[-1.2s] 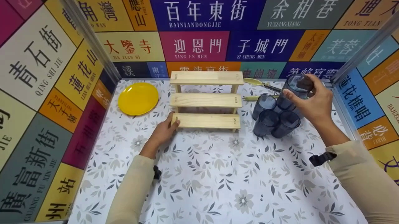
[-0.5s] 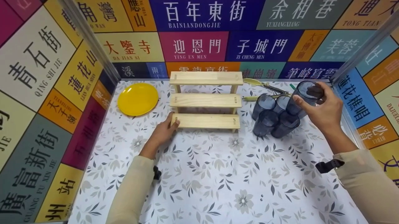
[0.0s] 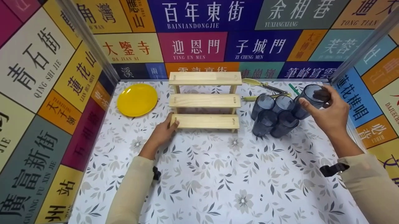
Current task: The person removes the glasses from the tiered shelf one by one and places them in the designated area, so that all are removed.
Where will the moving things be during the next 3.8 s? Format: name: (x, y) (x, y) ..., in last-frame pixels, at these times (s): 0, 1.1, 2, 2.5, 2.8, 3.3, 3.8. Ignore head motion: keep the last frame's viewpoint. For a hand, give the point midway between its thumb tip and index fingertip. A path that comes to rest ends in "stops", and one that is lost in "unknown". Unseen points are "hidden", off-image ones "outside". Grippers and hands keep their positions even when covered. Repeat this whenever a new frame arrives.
translucent dark blue glass: (310, 101) (316, 111) (309, 120) (307, 122) stops
right hand: (313, 90) (318, 101) (312, 111) (310, 114) (308, 116) stops

